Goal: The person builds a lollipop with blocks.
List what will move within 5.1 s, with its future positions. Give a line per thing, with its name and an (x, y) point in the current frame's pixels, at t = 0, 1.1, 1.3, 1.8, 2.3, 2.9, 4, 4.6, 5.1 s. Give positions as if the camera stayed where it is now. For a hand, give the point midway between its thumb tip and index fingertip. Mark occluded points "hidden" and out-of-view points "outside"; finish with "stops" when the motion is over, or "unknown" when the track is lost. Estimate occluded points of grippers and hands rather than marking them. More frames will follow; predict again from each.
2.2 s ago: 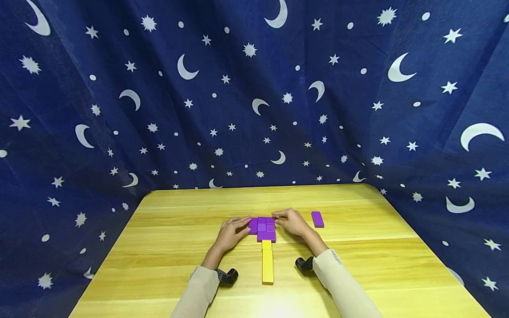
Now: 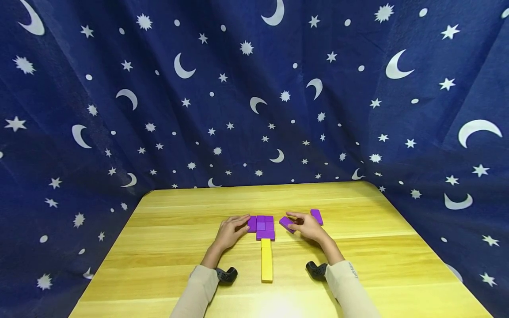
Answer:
purple rectangular block: (288, 224) (279, 222) stops
purple rectangular block: (317, 216) (317, 216) (317, 216) (317, 216) (317, 216) (317, 216) (316, 217) (305, 210) (279, 201)
right hand: (293, 222) (284, 224) (284, 223) (285, 223) (284, 224) (285, 224) (324, 220) (313, 211) (287, 202)

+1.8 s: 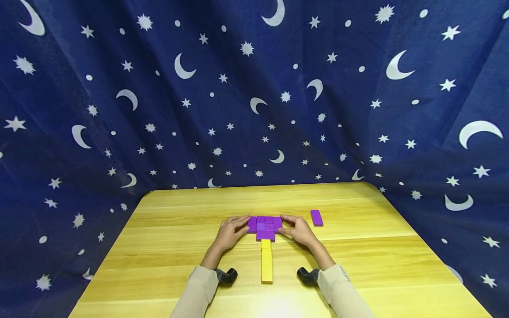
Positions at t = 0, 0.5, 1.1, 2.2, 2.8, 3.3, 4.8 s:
purple rectangular block: (317, 218) (317, 218) (317, 218) (317, 218) (305, 211) (279, 202) (264, 213)
right hand: (285, 224) (285, 224) (285, 224) (324, 220) (314, 212) (287, 203) (272, 214)

